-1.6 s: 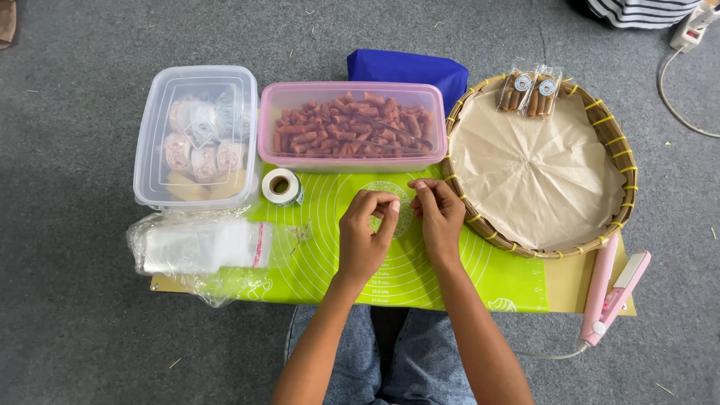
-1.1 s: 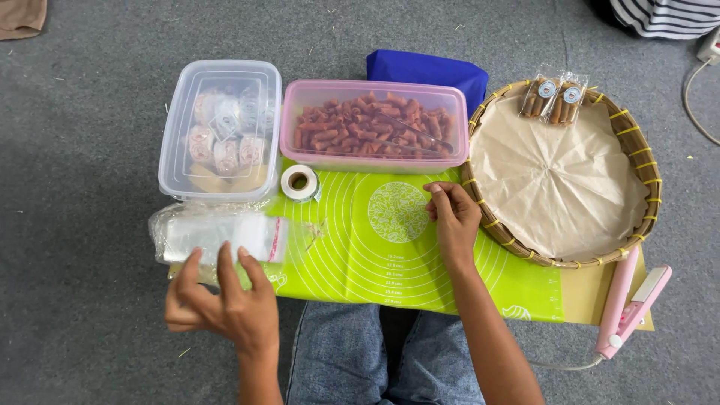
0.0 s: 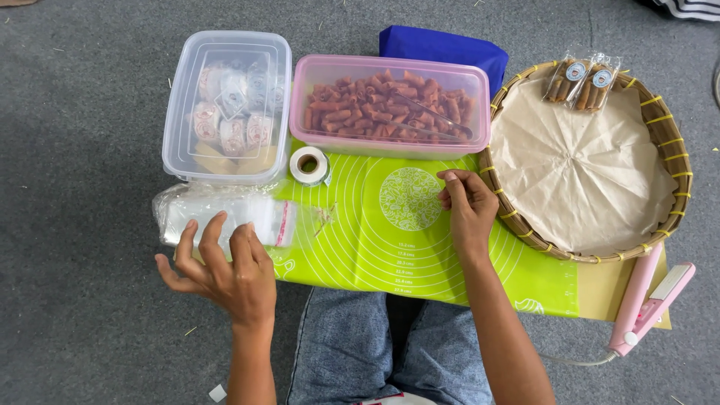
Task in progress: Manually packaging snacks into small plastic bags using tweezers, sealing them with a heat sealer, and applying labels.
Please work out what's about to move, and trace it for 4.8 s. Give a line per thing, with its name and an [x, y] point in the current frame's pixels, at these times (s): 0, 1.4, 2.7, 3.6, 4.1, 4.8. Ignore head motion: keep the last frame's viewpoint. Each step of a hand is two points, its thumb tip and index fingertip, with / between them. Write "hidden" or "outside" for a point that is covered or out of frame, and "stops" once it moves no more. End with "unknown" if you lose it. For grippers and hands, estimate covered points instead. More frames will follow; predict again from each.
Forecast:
translucent pink container lid: [389, 101] [389, 101] [392, 107] [395, 111] [418, 62] [351, 101]
small clear plastic bag: [433, 200] [423, 207] [416, 194] [403, 188] [403, 188] [410, 198]
left hand: [244, 222]/[249, 234] [434, 179]/[442, 170] [435, 194]/[436, 177] [422, 181]/[420, 172] [422, 178]/[420, 169] [427, 200]/[427, 195]
right hand: [451, 176]/[440, 176] [428, 198]/[425, 193] [482, 129]/[498, 123] [485, 83]/[494, 77] [534, 82]/[533, 73] [399, 155]/[398, 138]

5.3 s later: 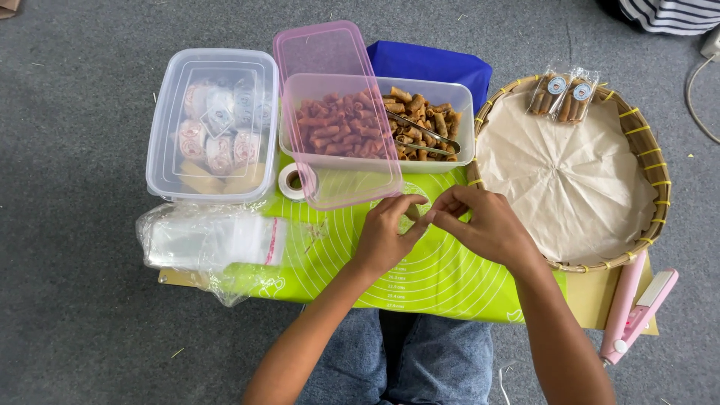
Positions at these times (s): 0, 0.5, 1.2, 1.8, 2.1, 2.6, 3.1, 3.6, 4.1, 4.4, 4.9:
left hand: [433, 214]/[426, 201] [431, 216]/[432, 206] [423, 218]/[422, 219] [425, 205]/[426, 191] [425, 209]/[426, 181] [429, 217]/[431, 188] [431, 208]/[429, 188] [421, 210]/[424, 203] [432, 208]/[414, 204] stops
right hand: [434, 217]/[439, 215] [422, 184]/[423, 163] [378, 177]/[368, 153] [439, 221]/[434, 211] [435, 224]/[429, 216] [441, 231]/[429, 220] [437, 229]/[442, 214] [419, 228]/[438, 213] [427, 216]/[435, 210] [452, 175]/[464, 162] [429, 238]/[426, 219]

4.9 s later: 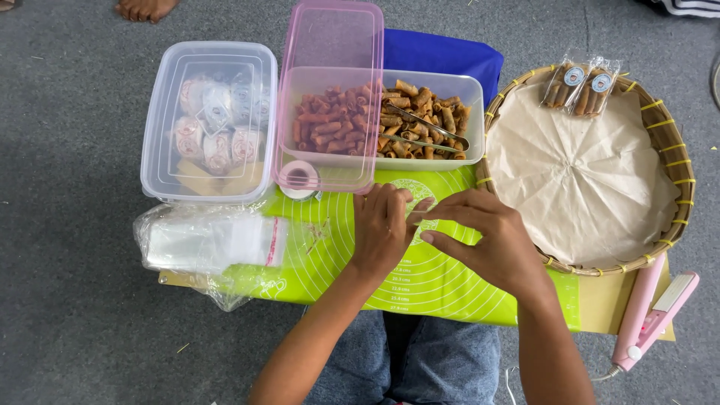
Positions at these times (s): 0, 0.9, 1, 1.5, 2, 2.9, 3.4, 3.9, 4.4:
small clear plastic bag: [416, 214] [429, 217] [429, 217] [433, 209] [428, 210] [430, 210] [434, 203] [435, 195] [432, 193]
left hand: [432, 202]/[412, 197] [430, 219]/[425, 216] [431, 220]/[424, 216] [435, 222]/[430, 216] [438, 217]/[425, 212] [436, 217]/[422, 209] [442, 206]/[429, 195] [443, 200]/[431, 184] [434, 197]/[424, 187]
right hand: [432, 236]/[428, 217] [441, 220]/[441, 214] [441, 220]/[441, 214] [446, 221]/[444, 191] [440, 215]/[438, 203] [441, 214]/[457, 210] [440, 202]/[452, 195] [453, 194]/[460, 189] [441, 190]/[443, 187]

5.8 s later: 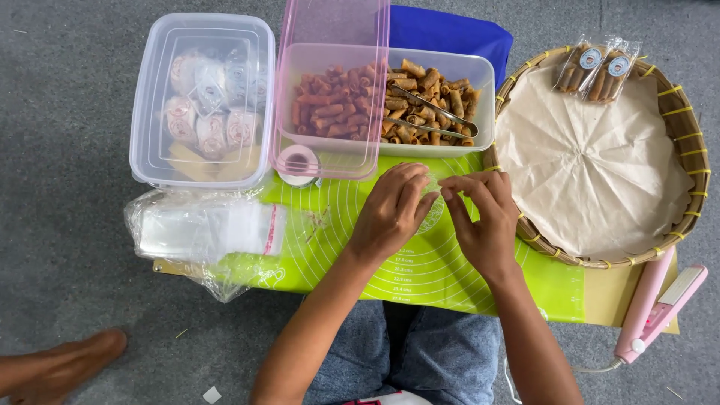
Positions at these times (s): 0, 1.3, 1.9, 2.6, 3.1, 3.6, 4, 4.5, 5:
metal tweezers: [438, 116] [439, 114] [528, 87] [497, 91] [497, 107] [503, 108] [501, 107] [503, 109] [499, 114]
right hand: [449, 187]/[443, 179] [453, 130]/[461, 96] [523, 111]/[542, 75] [508, 96]/[518, 80] [508, 107]/[505, 92] [517, 114]/[519, 96] [503, 114]/[511, 94] [507, 117]/[507, 98] [499, 125]/[505, 106]

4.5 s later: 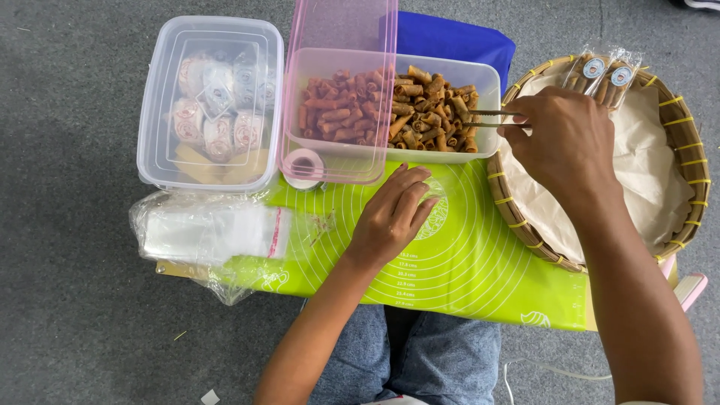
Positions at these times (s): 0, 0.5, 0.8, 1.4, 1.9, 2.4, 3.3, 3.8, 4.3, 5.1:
metal tweezers: [506, 119] [502, 123] [509, 120] [517, 141] [502, 137] [547, 152] [488, 199] [485, 208] [472, 216] [474, 211]
small clear plastic bag: [434, 189] [433, 188] [432, 188] [432, 188] [433, 189] [432, 188] [436, 203] [431, 213] [436, 218] [444, 211]
left hand: [433, 195]/[427, 188] [433, 194]/[426, 190] [433, 194]/[426, 189] [430, 195]/[427, 189] [429, 195]/[425, 191] [431, 195]/[426, 186] [444, 215]/[441, 194] [440, 218]/[433, 194] [439, 213]/[435, 204] [430, 196]/[437, 180]
right hand: [511, 127]/[511, 108] [503, 135]/[509, 117] [514, 131]/[515, 107] [527, 154]/[530, 131] [518, 142]/[514, 134] [560, 164]/[556, 142] [517, 209]/[498, 189] [508, 221]/[497, 201] [494, 227]/[484, 207] [504, 224]/[491, 201]

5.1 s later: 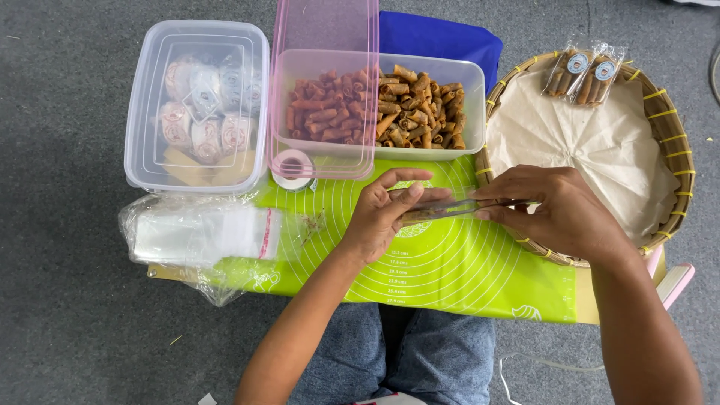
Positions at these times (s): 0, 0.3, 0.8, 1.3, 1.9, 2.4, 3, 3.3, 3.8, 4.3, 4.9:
metal tweezers: [464, 207] [464, 204] [499, 200] [545, 168] [481, 125] [476, 117] [511, 107] [489, 111] [530, 190] [463, 194] [462, 196]
small clear plastic bag: [433, 208] [431, 203] [429, 198] [429, 197] [428, 197] [424, 197] [424, 196] stops
left hand: [419, 193]/[426, 177] [415, 193]/[410, 193] [406, 181]/[409, 178] [402, 179]/[403, 177] [402, 179]/[405, 176] [398, 178]/[401, 176] [399, 179]/[401, 176] [396, 178]/[399, 176] [392, 175]/[395, 173] [400, 181]/[401, 177] [398, 179]/[399, 174]
right hand: [494, 219]/[480, 197] [485, 216]/[478, 197] [512, 223]/[505, 189] [557, 191]/[557, 157] [482, 140]/[481, 112] [490, 123]/[484, 107] [518, 127]/[520, 94] [504, 120]/[495, 98] [554, 199]/[540, 182] [481, 205]/[475, 190] [494, 210]/[485, 190]

